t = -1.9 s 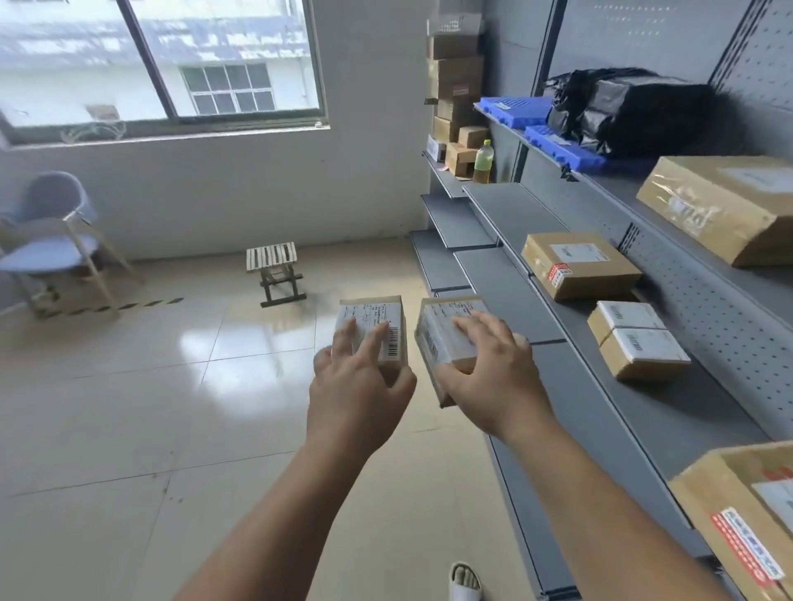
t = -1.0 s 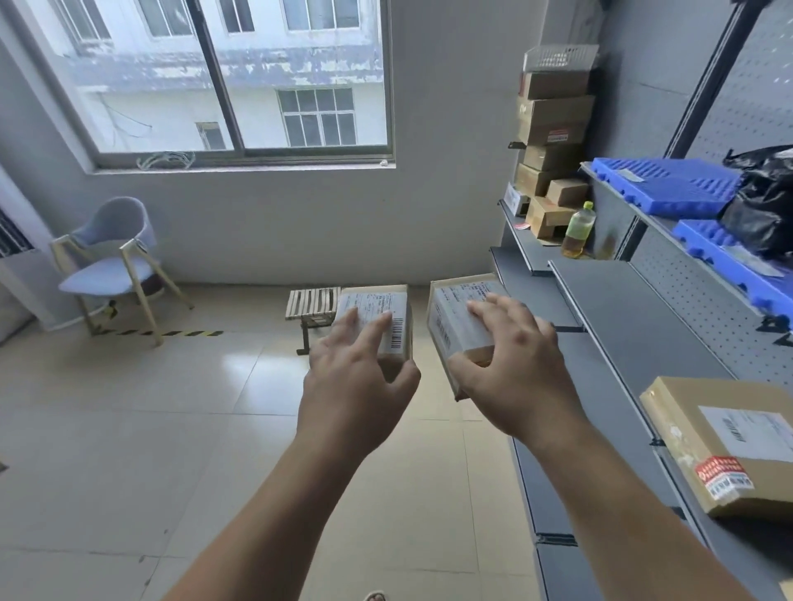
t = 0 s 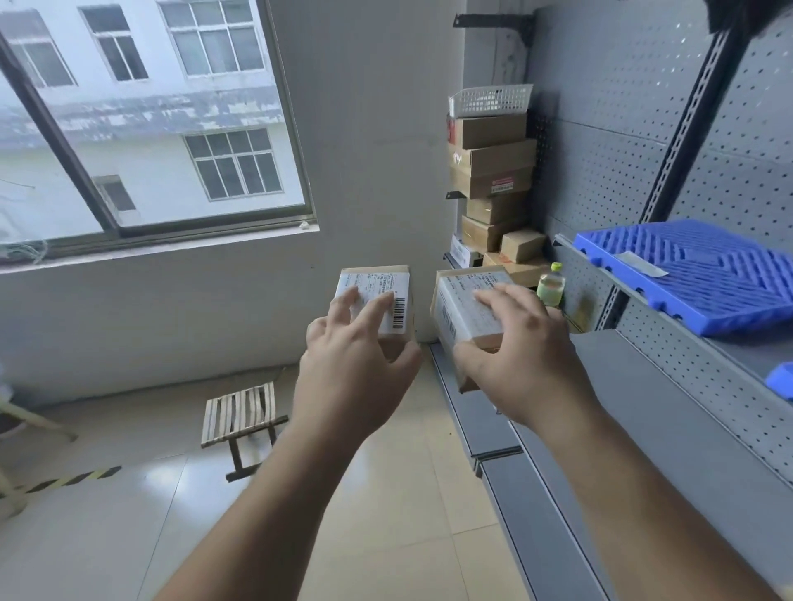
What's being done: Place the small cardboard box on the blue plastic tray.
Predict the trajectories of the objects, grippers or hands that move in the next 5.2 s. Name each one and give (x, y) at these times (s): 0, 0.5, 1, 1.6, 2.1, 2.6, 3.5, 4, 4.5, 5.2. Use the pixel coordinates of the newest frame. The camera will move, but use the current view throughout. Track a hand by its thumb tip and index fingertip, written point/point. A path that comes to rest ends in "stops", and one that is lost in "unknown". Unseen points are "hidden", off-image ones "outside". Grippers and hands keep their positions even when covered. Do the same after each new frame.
small cardboard box with white label: (374, 304) (454, 228) (542, 193) (660, 191) (702, 220) (704, 219) (684, 224) (684, 224) hidden hidden
small cardboard box with white label: (472, 316) (532, 229) (598, 203) (738, 214) (766, 244) (751, 237) (755, 254) (755, 254) hidden hidden
left hand: (412, 342)/(392, 291) (481, 243)/(468, 210) (545, 199)/(550, 174) (657, 194)/(672, 170) (687, 216)/(709, 196) (680, 213)/(707, 195) (681, 230)/(720, 206) (723, 425)/outside outside unknown
right hand: (465, 342)/(478, 291) (521, 241)/(539, 212) (569, 204)/(607, 183) (704, 209)/(752, 186) (717, 230)/(775, 218) (699, 221)/(758, 213) (697, 258)/(786, 252) (734, 465)/outside unknown

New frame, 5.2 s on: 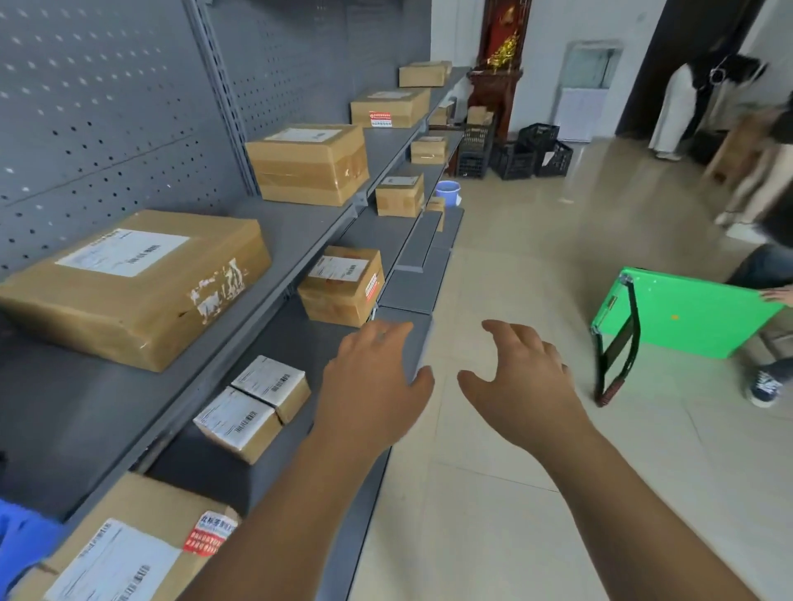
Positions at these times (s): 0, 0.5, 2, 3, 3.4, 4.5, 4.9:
small cardboard box with white top: (237, 424) (237, 424) (237, 413) (241, 422) (250, 414) (247, 527) outside
small cardboard box with white top: (273, 387) (273, 387) (266, 376) (277, 374) (295, 364) (299, 400) outside
left hand: (426, 364)/(408, 320) (409, 292)/(389, 277) (262, 401)/(236, 405) (280, 403)/(244, 404) (288, 396)/(252, 394) (324, 447)/(254, 481) unknown
right hand: (462, 369)/(486, 320) (428, 287)/(434, 261) (270, 388)/(265, 370) (289, 391)/(269, 370) (299, 371)/(283, 356) (321, 411)/(269, 379) outside

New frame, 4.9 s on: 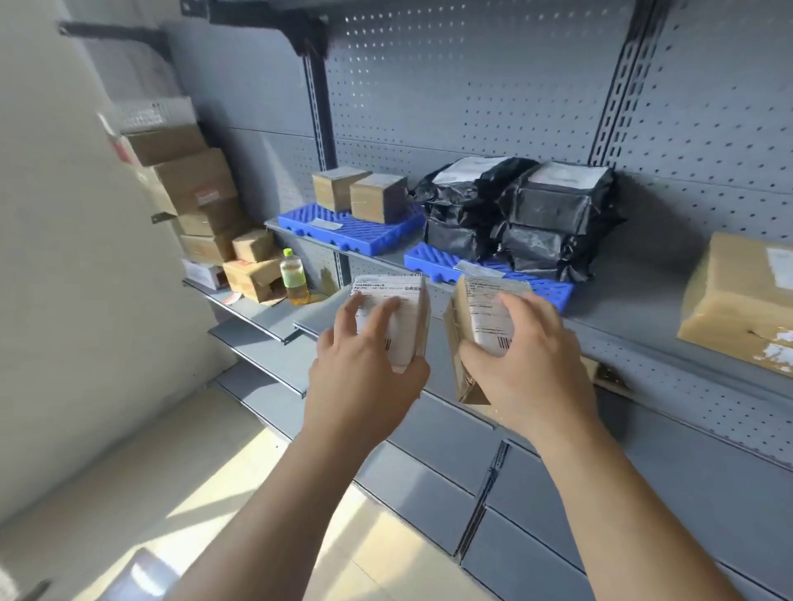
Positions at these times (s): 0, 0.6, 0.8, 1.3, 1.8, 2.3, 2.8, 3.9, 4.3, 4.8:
small cardboard box with white label: (379, 198) (379, 198) (379, 198) (379, 198) (379, 198) (379, 198) (379, 198) (376, 206) (371, 208) (363, 198)
small cardboard box with white top: (390, 317) (244, 253) (258, 216) (292, 142) (315, 121) (328, 129) (329, 141) (338, 156) (349, 160) (343, 155)
small cardboard box with white top: (488, 327) (336, 261) (335, 227) (359, 163) (370, 140) (376, 147) (370, 153) (391, 167) (387, 166) (374, 157)
left hand: (423, 356)/(398, 296) (280, 273)/(259, 241) (287, 239)/(269, 207) (312, 162)/(298, 133) (327, 138)/(324, 115) (337, 133)/(341, 120) (336, 127)/(343, 126) (319, 148)/(341, 150) (325, 154)/(350, 161) (320, 149)/(347, 155)
right hand: (468, 342)/(501, 293) (312, 268)/(338, 229) (315, 231)/(339, 199) (340, 164)/(363, 140) (351, 137)/(375, 122) (359, 140)/(382, 128) (355, 127)/(379, 129) (412, 150)/(403, 152) (401, 159)/(389, 156) (371, 145)/(386, 148)

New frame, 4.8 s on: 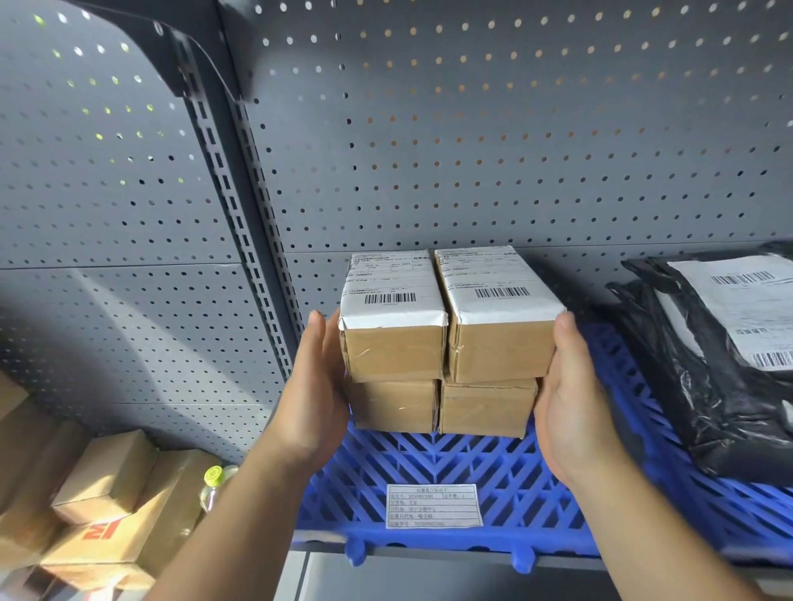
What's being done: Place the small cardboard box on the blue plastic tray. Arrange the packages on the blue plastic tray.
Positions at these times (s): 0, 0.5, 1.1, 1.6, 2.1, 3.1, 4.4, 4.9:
stack of black plastic mailer packages: (716, 357) (716, 357) (716, 357) (716, 357) (716, 357) (716, 357) (716, 357) outside
left hand: (325, 315)/(374, 303) (374, 340)/(373, 308) (384, 358)/(382, 316) (386, 366)/(359, 303) (365, 404)/(313, 321) outside (760, 281)/(737, 261) (686, 324)/(747, 338)
right hand: (560, 312)/(517, 288) (499, 342)/(520, 291) (494, 354)/(512, 296) (501, 353)/(551, 280) (559, 406)/(586, 309) outside outside outside

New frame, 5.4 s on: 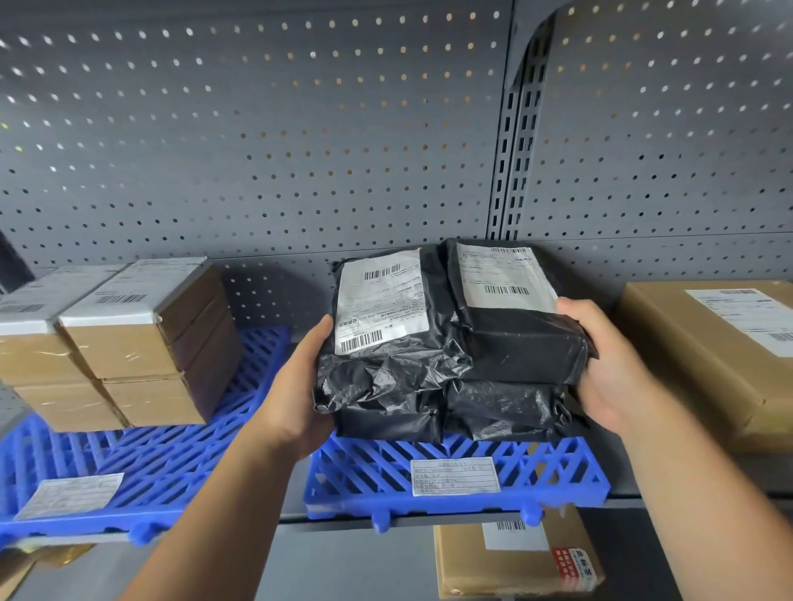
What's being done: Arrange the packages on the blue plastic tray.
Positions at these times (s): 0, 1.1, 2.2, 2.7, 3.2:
stack of black plastic mailer packages: (450, 343) (446, 345) (446, 340) (439, 344) (430, 352)
left hand: (337, 321)/(356, 331) (385, 421)/(355, 366) (362, 337)/(373, 318) (365, 366)/(348, 294) (343, 416)/(307, 326)
right hand: (554, 307)/(514, 311) (498, 406)/(503, 360) (514, 348)/(539, 283) (507, 351)/(550, 283) (507, 400)/(586, 335)

